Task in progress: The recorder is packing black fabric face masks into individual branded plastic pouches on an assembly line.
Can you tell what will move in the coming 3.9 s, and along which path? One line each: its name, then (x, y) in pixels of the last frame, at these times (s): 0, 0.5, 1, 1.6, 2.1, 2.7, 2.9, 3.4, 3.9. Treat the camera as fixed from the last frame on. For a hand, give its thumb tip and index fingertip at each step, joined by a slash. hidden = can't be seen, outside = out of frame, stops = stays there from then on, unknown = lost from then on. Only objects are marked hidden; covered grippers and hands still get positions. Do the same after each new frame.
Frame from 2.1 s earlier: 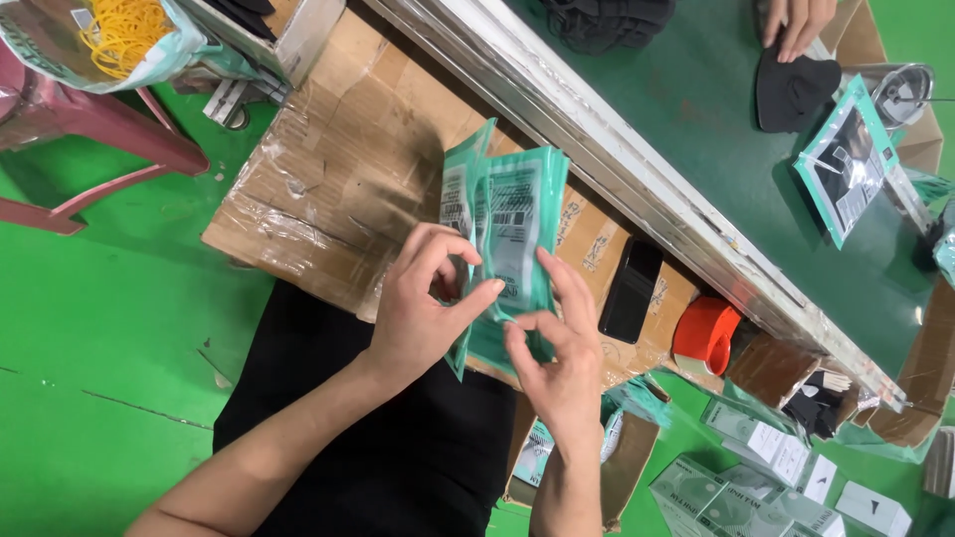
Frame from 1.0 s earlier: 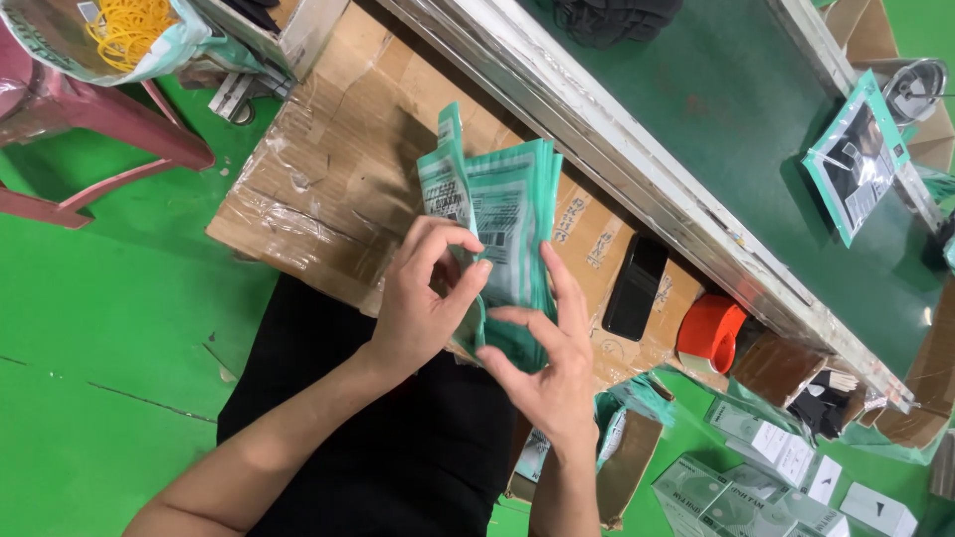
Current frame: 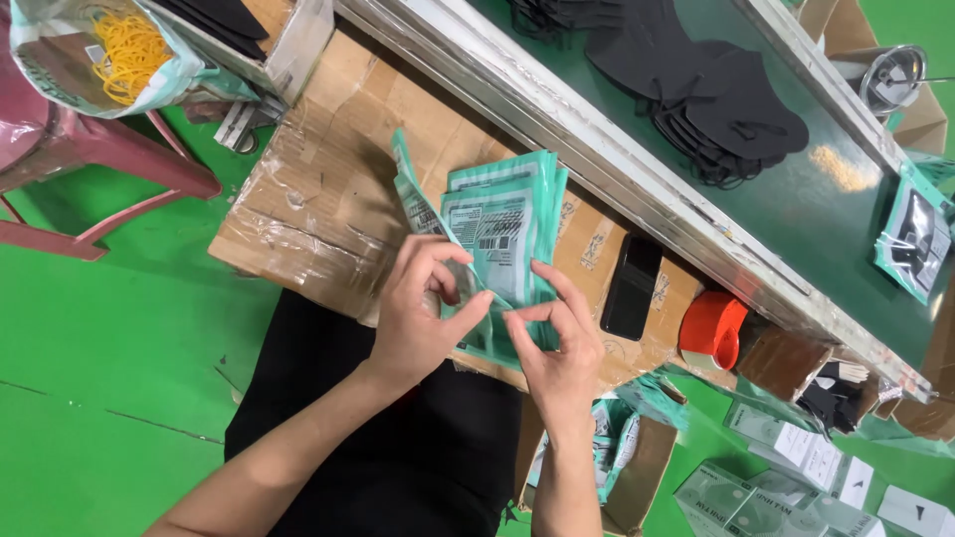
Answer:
stack of empty teal pouches: (500, 251) (500, 241) (491, 251) (413, 191) (447, 165) stops
bundle of black face masks: (719, 107) (719, 107) (719, 107) (719, 107) (703, 114) (590, 274) (565, 292) (550, 309) (526, 259)
teal plastic mask pouch: hidden hidden hidden (413, 178) (513, 187) (513, 187) (513, 187) (513, 187) (446, 156)
left hand: (485, 297)/(467, 257) (464, 288)/(451, 236) (486, 311)/(494, 270) (388, 202)/(383, 174) (662, 89)/(700, 61) (569, 273)/(617, 237) (541, 318)/(567, 228) (532, 326)/(546, 248) (428, 215)/(429, 206)
right hand: (511, 314)/(522, 312) (536, 306)/(538, 289) (533, 303)/(622, 242) (713, 188)/(761, 106) (709, 154)/(748, 135) (663, 342)/(698, 276) (560, 322)/(631, 274) (541, 331)/(601, 290) (561, 270)/(569, 256)

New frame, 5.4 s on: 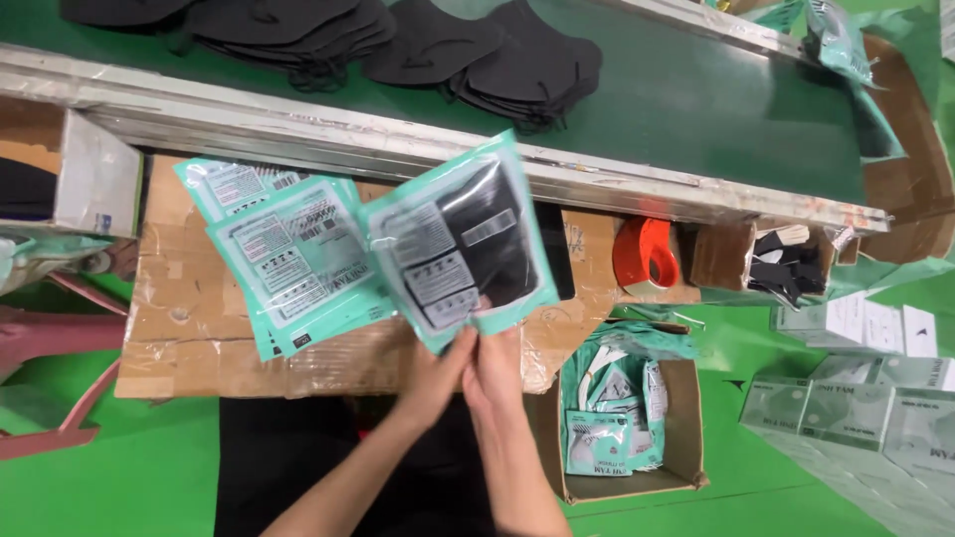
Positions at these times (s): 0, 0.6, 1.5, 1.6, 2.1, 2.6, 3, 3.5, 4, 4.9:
bundle of black face masks: (489, 239) (466, 317) (560, 338) (622, 294) hidden hidden hidden hidden hidden hidden
teal plastic mask pouch: (457, 242) (484, 304) (649, 307) (749, 277) (894, 150) stops
bundle of black face masks: (291, 27) (291, 27) (291, 27) (291, 27) (291, 27) outside (520, 253) (598, 265) (514, 329) (501, 289)
filled teal mask pouch: (840, 42) (840, 42) (840, 42) (840, 42) (868, 87) hidden hidden hidden hidden hidden
left hand: (466, 338)/(469, 320) (444, 322)/(443, 303) (520, 312)/(526, 286) (524, 294)/(532, 242) (251, 120)/(204, 62) (308, 77)/outside (493, 286)/(541, 261) (407, 262)/(455, 225) (474, 306)/(480, 294) (341, 320)/(333, 307)
right hand: (476, 308)/(468, 306) (527, 319)/(538, 300) (574, 322)/(588, 320) (640, 304)/(660, 305) (828, 146)/(835, 163) (852, 155)/(860, 143) (542, 295)/(574, 214) (574, 287)/(596, 257) (512, 339)/(531, 311) (516, 290)/(518, 267)

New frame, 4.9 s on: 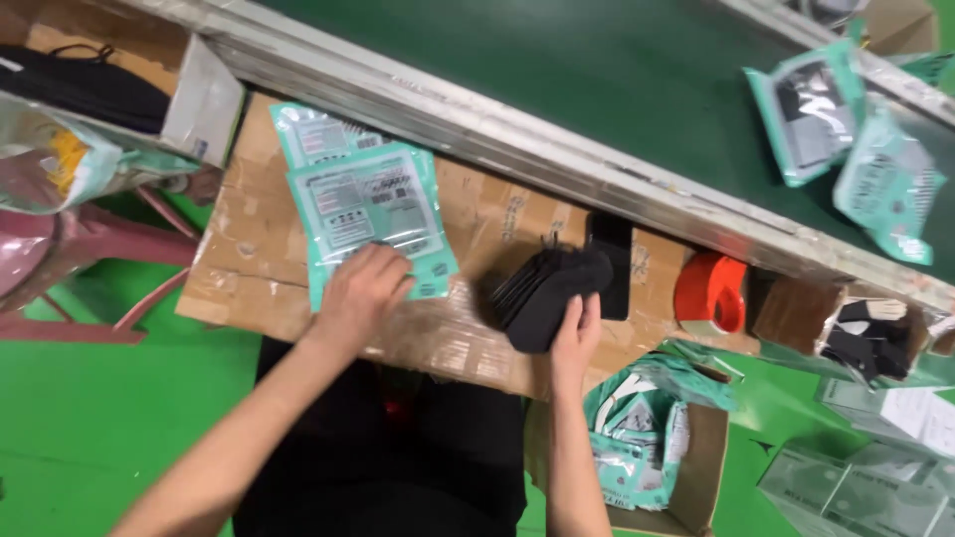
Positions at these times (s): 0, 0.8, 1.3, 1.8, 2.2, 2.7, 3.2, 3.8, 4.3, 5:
bundle of black face masks: (552, 294) (483, 304) (482, 249) (493, 308) (503, 334) (495, 354) hidden hidden hidden hidden
teal plastic mask pouch: (370, 224) (447, 234) (415, 177) (508, 307) (519, 314) (514, 341) (790, 163) (932, 208) stops
bundle of black face masks: hidden (415, 4) (415, 4) (415, 4) (415, 4) (415, 4) outside (563, 11) (528, 306) (530, 320)
left hand: (409, 286)/(405, 272) (470, 326)/(466, 319) (454, 259)/(453, 256) (511, 324)/(521, 280) (468, 290)/(469, 276) (495, 312)/(495, 302) outside (519, 2)/outside (506, 354)/(498, 251) (507, 329)/(500, 260)
right hand: (571, 298)/(578, 276) (493, 296)/(510, 288) (514, 312)/(514, 306) (531, 334)/(547, 315) (593, 305)/(594, 298) (572, 311)/(571, 315) (747, 223)/(808, 214) (619, 268)/(659, 229) (513, 337)/(589, 269) (549, 329)/(565, 305)

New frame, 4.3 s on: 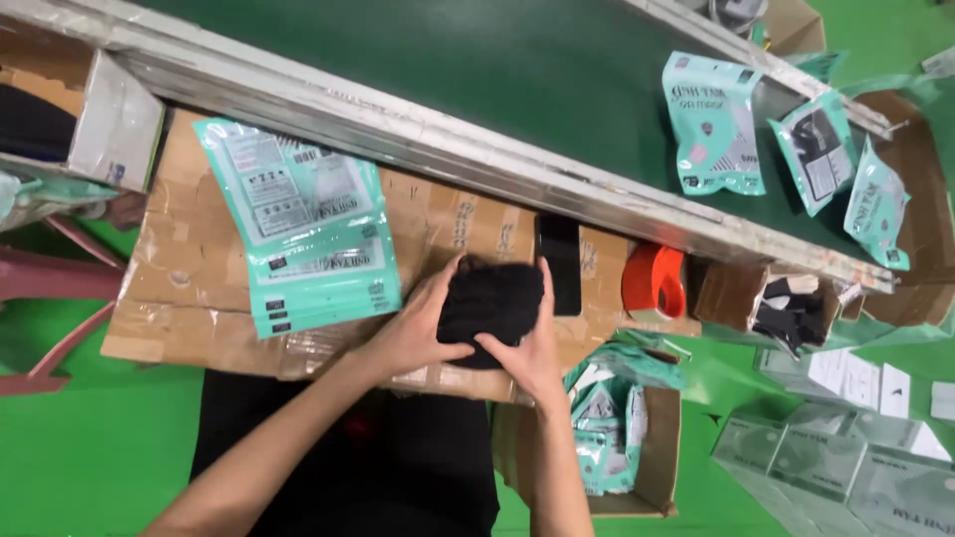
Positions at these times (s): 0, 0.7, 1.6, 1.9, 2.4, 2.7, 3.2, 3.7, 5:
bundle of black face masks: (489, 309) (493, 322) (366, 251) (386, 310) (408, 332) (434, 292) (471, 332) (568, 389) hidden
teal plastic mask pouch: (298, 201) (298, 201) (298, 201) (318, 228) (382, 236) (393, 230) (479, 325) (578, 380) (468, 49)
left hand: (472, 358)/(455, 257) (470, 333)/(456, 266) (341, 250)/(336, 219) (344, 270)/(342, 258) (375, 302)/(349, 267) (408, 305)/(398, 289) (497, 433)/(502, 420) (529, 358)/(537, 338) (516, 243)/(505, 200)
right hand: (477, 341)/(544, 268) (513, 328)/(527, 303) (396, 244)/(392, 230) (403, 293)/(401, 277) (435, 321)/(451, 291) (464, 310)/(500, 291) (505, 362)/(515, 352) (619, 401)/(623, 396) (618, 379)/(610, 384)

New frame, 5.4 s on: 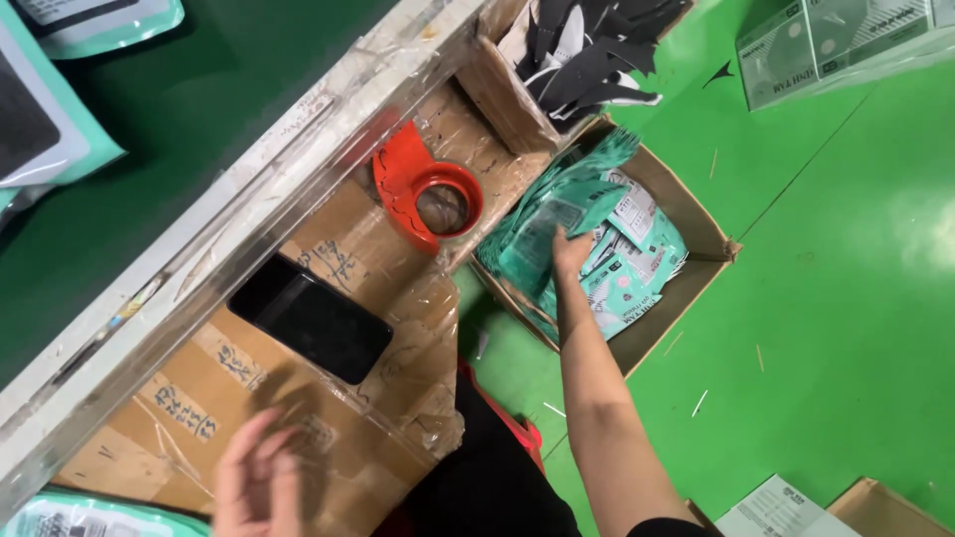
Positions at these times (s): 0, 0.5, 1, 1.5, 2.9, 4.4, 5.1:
bunch of empty teal pouches: (555, 224) (560, 430) outside outside outside hidden hidden
left hand: (287, 457)/(261, 421) outside/(445, 532) outside outside outside unknown
right hand: (566, 213)/(587, 219) (565, 422)/(550, 386) outside outside outside unknown

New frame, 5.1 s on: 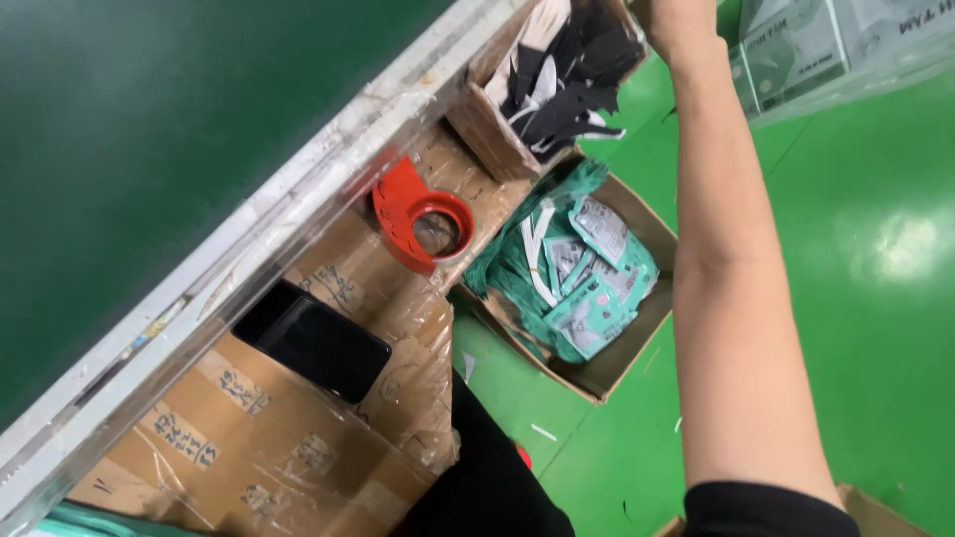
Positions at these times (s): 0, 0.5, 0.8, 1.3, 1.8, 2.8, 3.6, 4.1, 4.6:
bunch of empty teal pouches: hidden hidden (530, 253) (547, 272) (545, 275) (484, 510) outside outside outside
right hand: (642, 4)/outside (679, 22)/(686, 9) (563, 212)/(553, 191) (586, 232)/(575, 219) (528, 265)/(506, 245) (569, 405)/(560, 363) (385, 461)/(383, 443) outside outside/(275, 512)

